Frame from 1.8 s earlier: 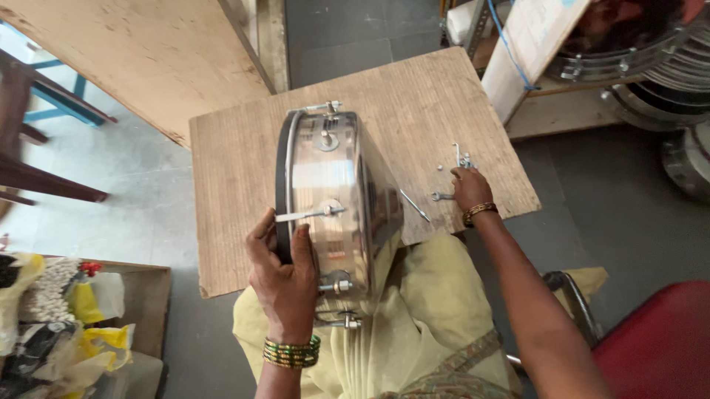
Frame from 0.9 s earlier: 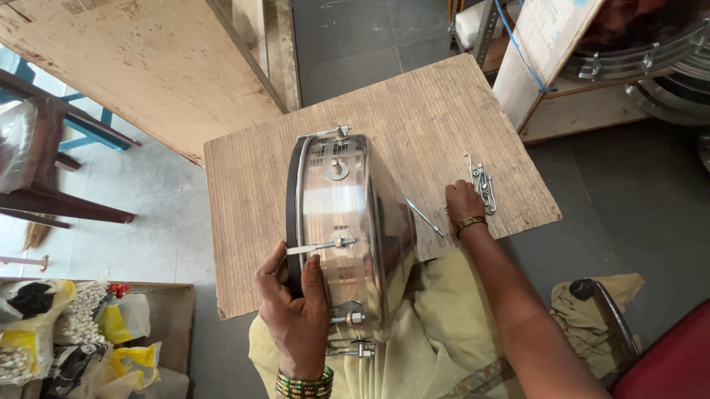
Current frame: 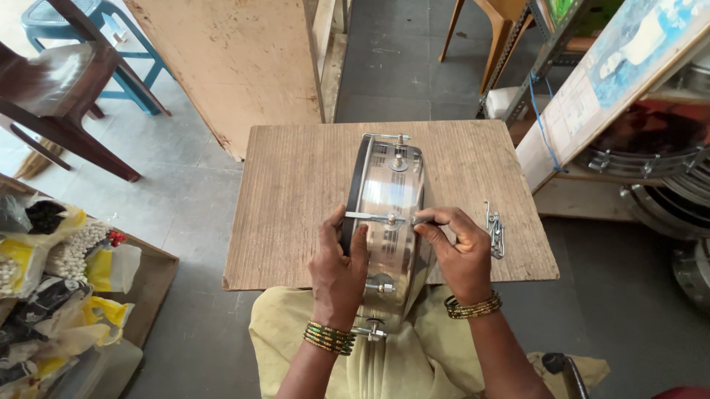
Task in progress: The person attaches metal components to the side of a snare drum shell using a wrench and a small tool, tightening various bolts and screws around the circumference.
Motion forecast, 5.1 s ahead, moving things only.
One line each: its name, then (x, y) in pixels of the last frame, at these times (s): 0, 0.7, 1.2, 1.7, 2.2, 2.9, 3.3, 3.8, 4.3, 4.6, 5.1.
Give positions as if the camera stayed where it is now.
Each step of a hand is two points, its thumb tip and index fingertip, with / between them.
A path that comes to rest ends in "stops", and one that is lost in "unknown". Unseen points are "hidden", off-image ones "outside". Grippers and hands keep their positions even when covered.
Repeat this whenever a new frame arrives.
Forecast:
small metal nut: (414, 221) (403, 217) (402, 216) (399, 216) (407, 215) stops
right hand: (418, 226)/(421, 214) (402, 225)/(409, 211) (403, 215)/(402, 210) (393, 222)/(401, 209) (397, 222)/(409, 209) (399, 225)/(415, 210) (399, 222)/(412, 214) (404, 214)/(410, 208) (407, 223)/(412, 215) (406, 227)/(410, 218) (408, 215)/(407, 211)

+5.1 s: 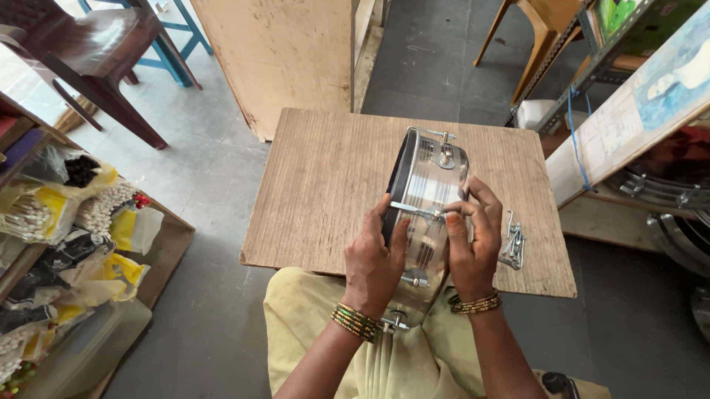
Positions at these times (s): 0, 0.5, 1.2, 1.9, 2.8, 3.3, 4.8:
chrome snare drum: (423, 226) (423, 227) (421, 227) (421, 227) (424, 229) (425, 230) (422, 242)

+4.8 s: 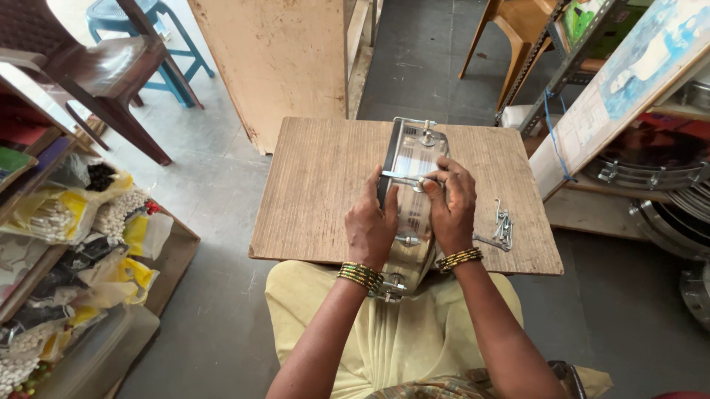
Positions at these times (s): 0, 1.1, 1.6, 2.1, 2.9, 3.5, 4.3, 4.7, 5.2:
chrome snare drum: (410, 207) (412, 198) (411, 200) (414, 197) (404, 211) (397, 208) (406, 204) (412, 211) (395, 216)
small metal nut: (423, 183) (423, 184) (423, 185) (426, 183) (406, 224) stops
hooked metal tension rod: hidden hidden hidden hidden (503, 209) (499, 206) (482, 176) (433, 128) (396, 151)
left hand: (395, 188)/(378, 165) (394, 191)/(377, 165) (393, 195)/(377, 171) (392, 194)/(378, 172) (375, 187)/(362, 176) (360, 192)/(349, 183) (379, 193)/(366, 169) (391, 198)/(376, 167) (387, 204)/(374, 168)
right hand: (423, 180)/(429, 177) (423, 187)/(429, 179) (420, 192)/(427, 180) (426, 186)/(428, 178) (494, 248)/(498, 244) (493, 216)/(503, 208) (474, 179)/(484, 176) (432, 123)/(423, 95) (394, 157)/(378, 133)

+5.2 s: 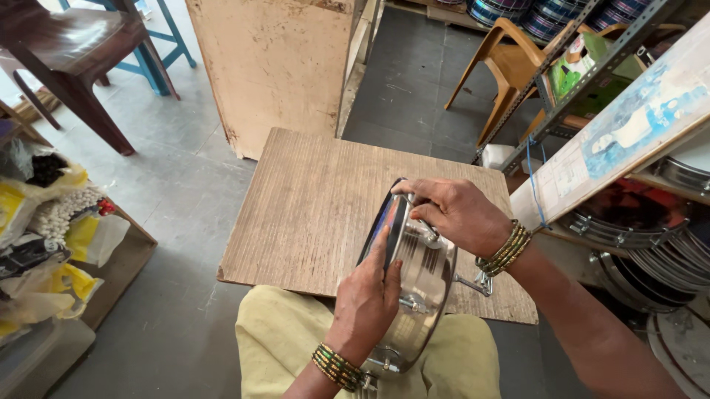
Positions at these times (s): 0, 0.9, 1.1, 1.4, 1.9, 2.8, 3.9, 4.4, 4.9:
chrome snare drum: (406, 279) (412, 279) (412, 276) (396, 266) (396, 254) (423, 269) (415, 274) stops
hooked metal tension rod: (413, 206) (390, 233) (391, 225) (390, 217) (387, 206) (414, 217) (415, 226) stops
left hand: (397, 265)/(386, 222) (391, 257)/(367, 217) (391, 244)/(370, 209) (378, 230)/(364, 204) (375, 218)/(357, 191) (398, 224)/(383, 201) (399, 234)/(378, 211) stops
right hand: (411, 214)/(395, 186) (399, 225)/(385, 207) (397, 228)/(394, 214) (419, 216)/(418, 197) (488, 258)/(488, 254) (489, 272)/(489, 269) (445, 240)/(445, 228) (449, 236)/(453, 229) (444, 242)/(450, 236)

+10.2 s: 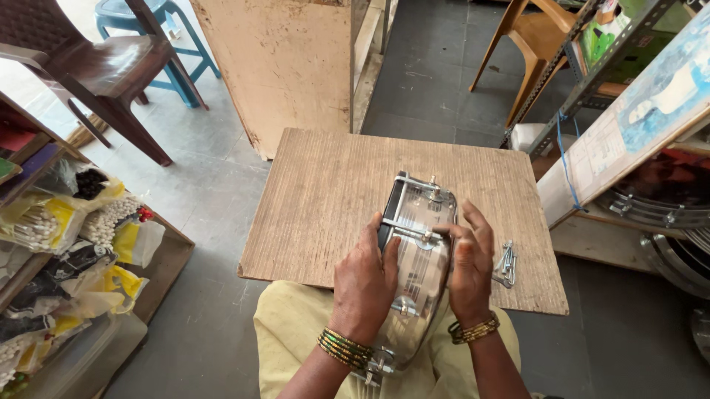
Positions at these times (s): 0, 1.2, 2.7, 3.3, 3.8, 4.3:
chrome snare drum: (413, 274) (414, 279) (410, 274) (408, 276) (390, 284) (384, 290)
hooked metal tension rod: (408, 228) (410, 234) (403, 228) (400, 231) (398, 239) (390, 246)
small metal nut: (437, 235) (433, 241) (425, 235) (422, 238) (409, 242) (400, 249)
left hand: (395, 242)/(377, 216) (398, 244)/(379, 217) (393, 239)/(374, 213) (390, 246)/(371, 218) (388, 210)/(361, 188) (377, 211)/(368, 195)
right hand: (459, 244)/(440, 230) (435, 242)/(442, 233) (428, 237)/(432, 231) (424, 238)/(426, 234) (412, 241)/(415, 236) (401, 248)/(405, 241)

